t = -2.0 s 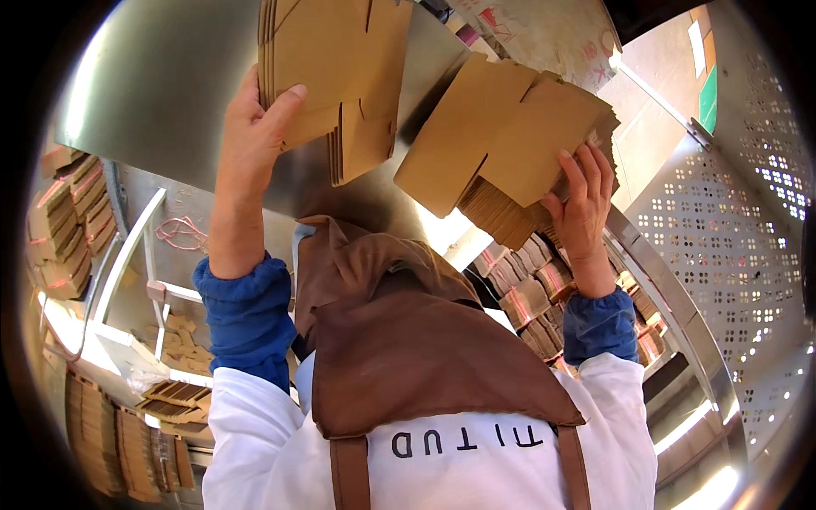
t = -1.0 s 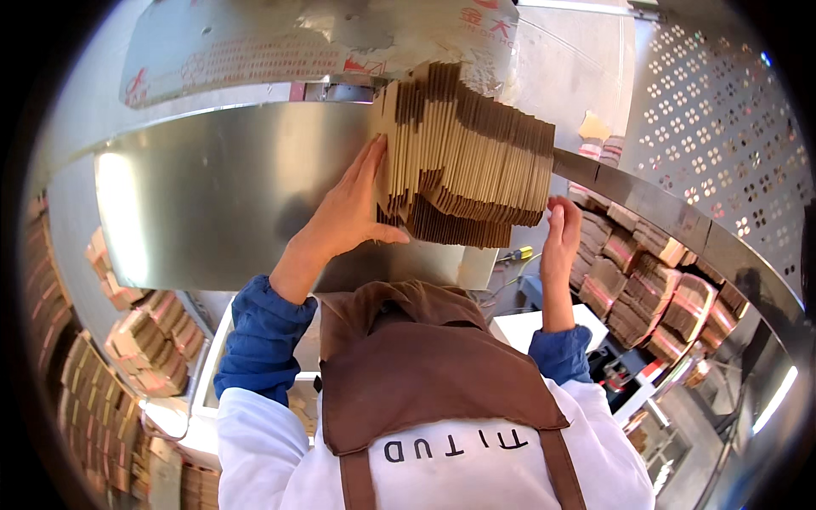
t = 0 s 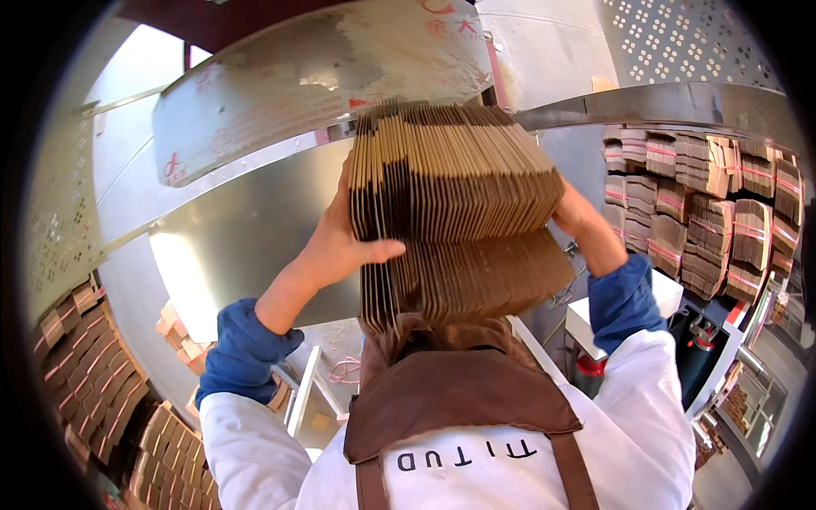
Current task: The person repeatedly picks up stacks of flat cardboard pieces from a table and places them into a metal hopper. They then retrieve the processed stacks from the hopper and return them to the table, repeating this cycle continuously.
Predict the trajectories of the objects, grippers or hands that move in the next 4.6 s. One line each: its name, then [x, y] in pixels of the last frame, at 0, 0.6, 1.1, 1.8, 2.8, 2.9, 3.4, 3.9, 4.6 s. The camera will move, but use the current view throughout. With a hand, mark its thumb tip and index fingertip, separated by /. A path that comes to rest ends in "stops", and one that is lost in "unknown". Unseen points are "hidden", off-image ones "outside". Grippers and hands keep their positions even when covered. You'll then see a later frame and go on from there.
large stack of flat cardboard boxes: [456, 210] [428, 263] [410, 223] [404, 208] [399, 215] [455, 224] [447, 221] [443, 216] [390, 221]
left hand: [401, 248]/[366, 164] [378, 248]/[369, 227] [372, 270]/[324, 211] [377, 264]/[320, 201] [451, 264]/[446, 230] [453, 268]/[450, 239] [441, 291]/[443, 266] [460, 267]/[456, 230] [379, 279]/[328, 226]
right hand: [530, 172]/[515, 167] [478, 206]/[480, 211] [492, 200]/[480, 165] [478, 185]/[459, 182] [280, 78]/[288, 83] [285, 79]/[288, 85] [326, 69]/[326, 72] [458, 67]/[447, 66] [464, 182]/[464, 178]

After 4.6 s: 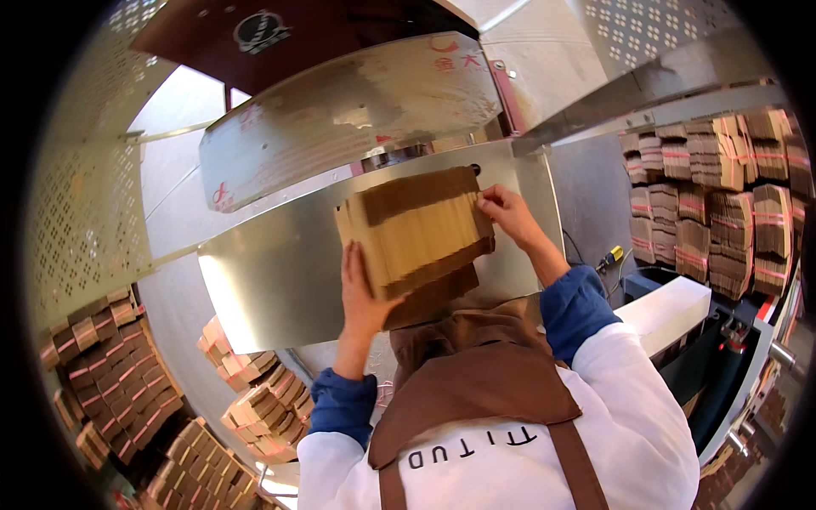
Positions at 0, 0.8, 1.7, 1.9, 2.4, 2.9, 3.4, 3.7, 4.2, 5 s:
large stack of flat cardboard boxes: [416, 240] [471, 178] [481, 174] [478, 169] [469, 140] [477, 134] stops
left hand: [408, 291]/[361, 245] [455, 222]/[416, 184] [463, 221]/[428, 190] [460, 219]/[429, 190] [452, 183]/[416, 156] [455, 180]/[417, 154] [460, 176]/[422, 146] [466, 173]/[428, 142] [462, 175]/[423, 144] [459, 177]/[421, 147]
right hand: [480, 202]/[480, 199] [537, 154]/[534, 164] [511, 224]/[530, 200] [509, 219]/[528, 199] [504, 188]/[521, 166] [507, 188]/[525, 165] [510, 187]/[529, 158] [511, 184]/[530, 159] [507, 187]/[526, 159] [504, 189]/[524, 164]

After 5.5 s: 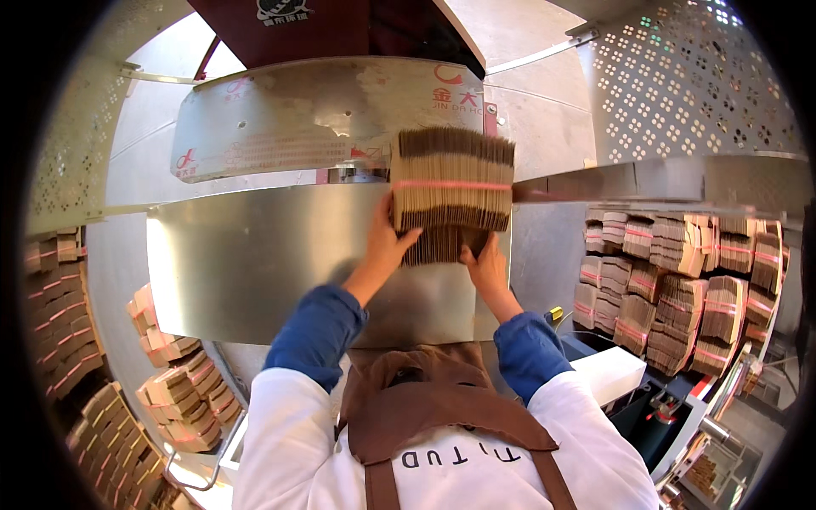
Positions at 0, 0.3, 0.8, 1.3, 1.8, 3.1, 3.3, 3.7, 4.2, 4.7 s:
large stack of flat cardboard boxes: [451, 191] [429, 268] [419, 295] [405, 289] [387, 258] hidden hidden hidden hidden hidden
left hand: [419, 230]/[391, 193] [403, 308]/[367, 247] [384, 288]/[364, 266] [375, 343]/[326, 276] [367, 348]/[352, 299] unknown
right hand: [462, 251]/[486, 232] [458, 309]/[489, 244] [449, 259]/[453, 243] [499, 272]/[468, 235] [425, 268]/[430, 232] [170, 396]/[155, 396] [215, 443]/[205, 446] [299, 492]/[297, 496] [369, 509]/outside [445, 505]/[444, 498]

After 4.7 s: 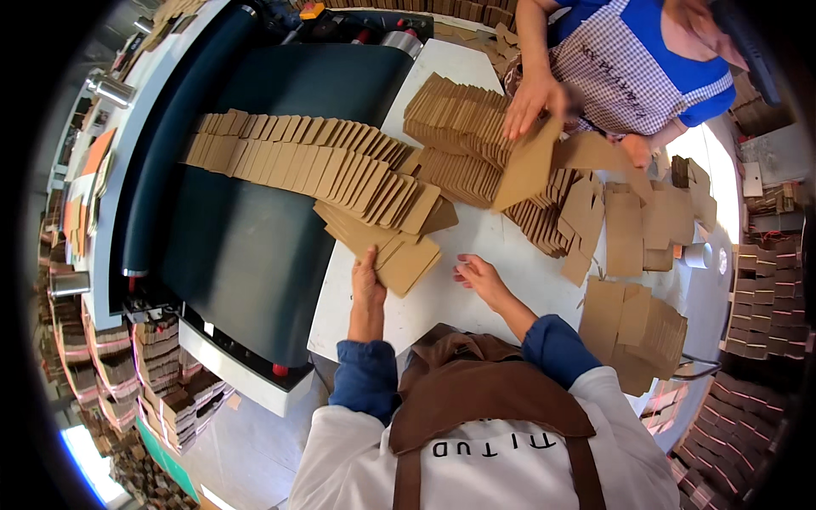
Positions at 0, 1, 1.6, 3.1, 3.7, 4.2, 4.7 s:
loose stack of folded cardboard blanks: [338, 185] [285, 154] [276, 141] [332, 252] [401, 295] [382, 276] [415, 313]
left hand: [372, 247]/[374, 237] [317, 206]/[320, 199] [233, 125]/[228, 121] [320, 259]/[320, 244] [344, 294]/[356, 272] [350, 290]/[369, 273] [339, 332]/[335, 323]
right hand: [461, 266]/[458, 260] [363, 136]/[354, 141] [314, 125]/[305, 135] [376, 218]/[361, 218] [448, 270]/[438, 245] [410, 281]/[424, 231] [421, 332]/[416, 293]

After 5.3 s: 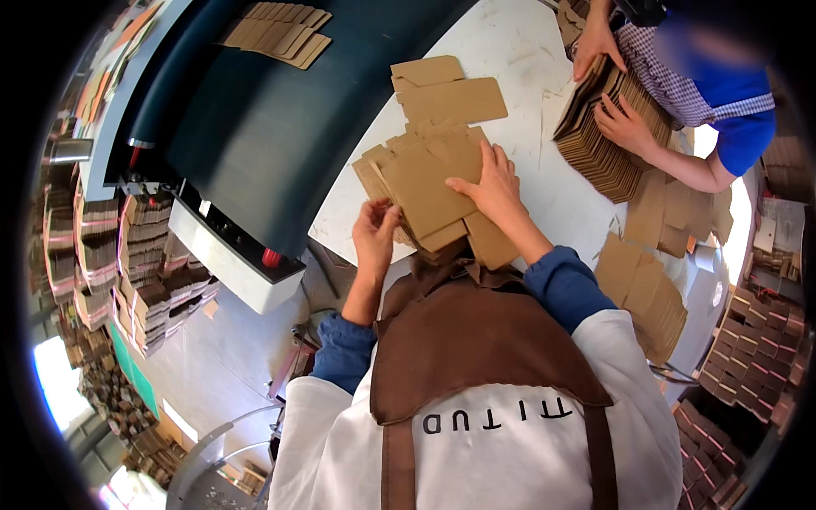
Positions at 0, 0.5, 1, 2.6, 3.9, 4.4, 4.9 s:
loose stack of folded cardboard blanks: [433, 194] [428, 182] [433, 181] [459, 157] [456, 200] [447, 196] [439, 190]
left hand: [395, 207]/[388, 201] [382, 175]/[380, 163] [414, 114]/[431, 115] [385, 122]/[398, 118] [433, 152]/[439, 144] [362, 207]/[361, 198] [384, 206]/[378, 202]
right hand: [454, 184]/[487, 141] [443, 170]/[461, 128] [464, 187]/[460, 138] [638, 307]/[640, 311] [667, 292]/[666, 285] [661, 178]/[662, 171] [505, 175]/[494, 167]

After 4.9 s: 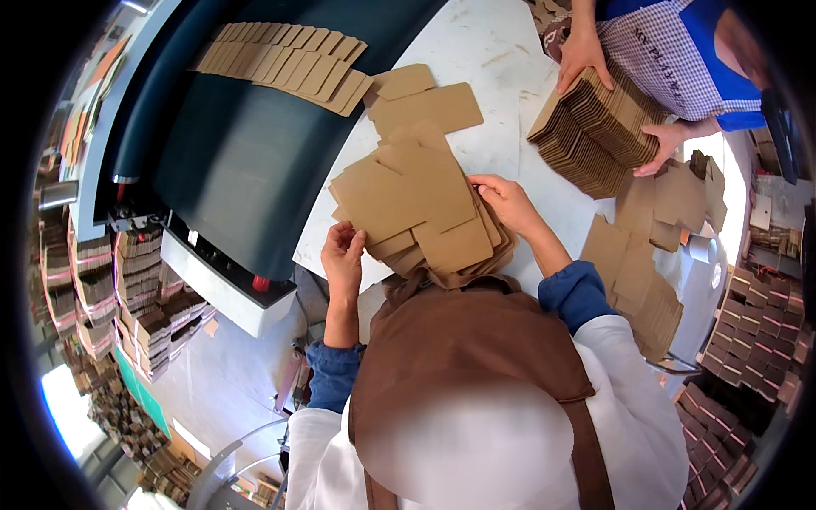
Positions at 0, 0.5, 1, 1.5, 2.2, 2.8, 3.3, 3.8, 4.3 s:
loose stack of folded cardboard blanks: [414, 210] [414, 205] [421, 196] [491, 200] [501, 194] [609, 270] [593, 244] stops
row of overlapping cardboard blanks: [287, 64] [287, 64] [287, 64] [287, 64] [287, 64] [287, 64] [287, 64] [330, 76] [282, 58]
left hand: [361, 231]/[355, 226] [332, 235]/[335, 234] [372, 213]/[376, 203] [465, 204]/[443, 179] [481, 197]/[473, 174] [602, 267]/[579, 222] [452, 170]/[443, 165] [387, 137]/[396, 143] [330, 92]/[333, 89]
right hand: [480, 188]/[469, 180] [456, 182]/[464, 150] [467, 168]/[476, 147] [538, 211]/[527, 198] [532, 196]/[526, 176] [635, 287]/[631, 280] [608, 285]/[609, 269] [442, 127]/[442, 131] [443, 110]/[443, 112]

